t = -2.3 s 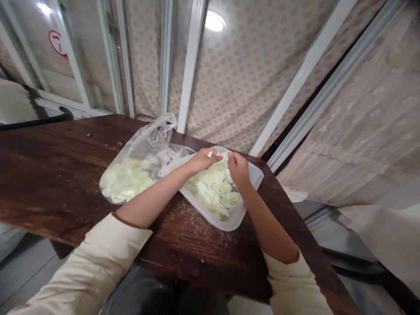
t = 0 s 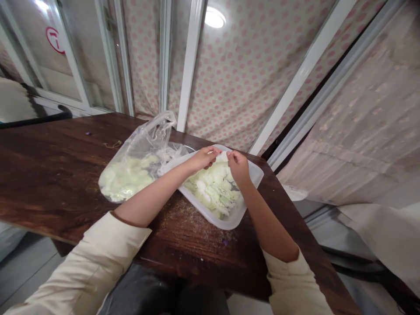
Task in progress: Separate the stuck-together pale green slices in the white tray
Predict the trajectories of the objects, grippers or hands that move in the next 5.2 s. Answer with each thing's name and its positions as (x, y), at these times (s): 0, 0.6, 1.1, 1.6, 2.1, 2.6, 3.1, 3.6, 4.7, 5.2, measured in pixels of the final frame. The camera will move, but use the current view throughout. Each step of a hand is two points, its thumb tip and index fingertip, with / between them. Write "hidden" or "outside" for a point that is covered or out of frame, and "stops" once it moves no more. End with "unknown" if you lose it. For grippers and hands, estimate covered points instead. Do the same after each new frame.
left hand: (223, 151)/(223, 154) (223, 150)/(229, 144) (225, 157)/(217, 164) (225, 154)/(215, 159) (227, 155)/(220, 161) (223, 155)/(214, 160) stops
right hand: (228, 152)/(232, 163) (222, 154)/(222, 159) (226, 154)/(226, 161) (230, 152)/(231, 162) (225, 153)/(223, 158) (228, 153)/(227, 162) stops

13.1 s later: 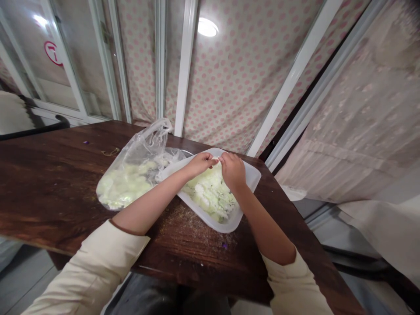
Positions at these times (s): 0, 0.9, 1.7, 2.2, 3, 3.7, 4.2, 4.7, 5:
left hand: (220, 161)/(212, 164) (219, 159)/(213, 161) (218, 159)/(212, 160) (218, 157)/(215, 161) (219, 160)/(215, 164) (220, 160)/(212, 164) (214, 161)/(207, 164) (202, 169)/(204, 163) (204, 174)/(208, 168)
right hand: (220, 158)/(220, 162) (226, 156)/(227, 164) (230, 154)/(230, 162) (218, 159)/(217, 163) (223, 157)/(224, 164) (226, 156)/(225, 162) (230, 157)/(230, 155) (214, 181)/(210, 175) (215, 180)/(210, 174)

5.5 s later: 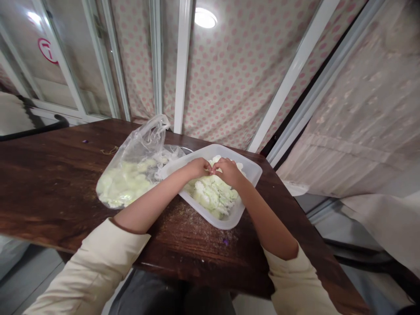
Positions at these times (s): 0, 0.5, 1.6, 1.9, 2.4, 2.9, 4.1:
stuck pale green slices: (214, 170) (213, 165) (214, 158) (216, 159) (216, 160) (213, 162) hidden
left hand: (211, 175)/(211, 173) (212, 168)/(208, 169) (213, 156)/(209, 164) (217, 158)/(213, 166) (216, 158)/(208, 166) (213, 163)/(204, 169) (203, 184)/(207, 180)
right hand: (213, 172)/(213, 173) (217, 168)/(216, 169) (216, 161)/(220, 165) (217, 157)/(219, 165) (217, 157)/(219, 164) (225, 155)/(229, 165) (223, 159)/(223, 163)

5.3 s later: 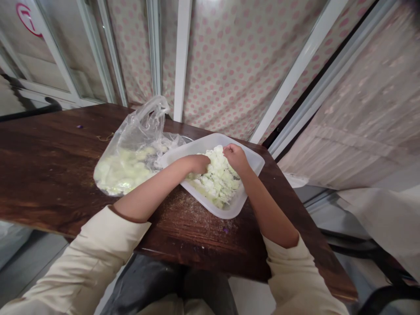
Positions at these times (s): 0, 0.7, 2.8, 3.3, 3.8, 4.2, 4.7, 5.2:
thick round pale slice: hidden hidden hidden hidden hidden hidden (193, 126) (219, 141)
left hand: (206, 173)/(210, 170) (215, 161)/(211, 160) (162, 125)/(160, 127) unknown
right hand: (225, 148)/(224, 154) (218, 157)/(221, 161) (228, 144)/(224, 156) (227, 146)/(224, 157) (225, 146)/(223, 157) (223, 146)/(222, 156) (221, 147)/(217, 154) (224, 143)/(225, 152)

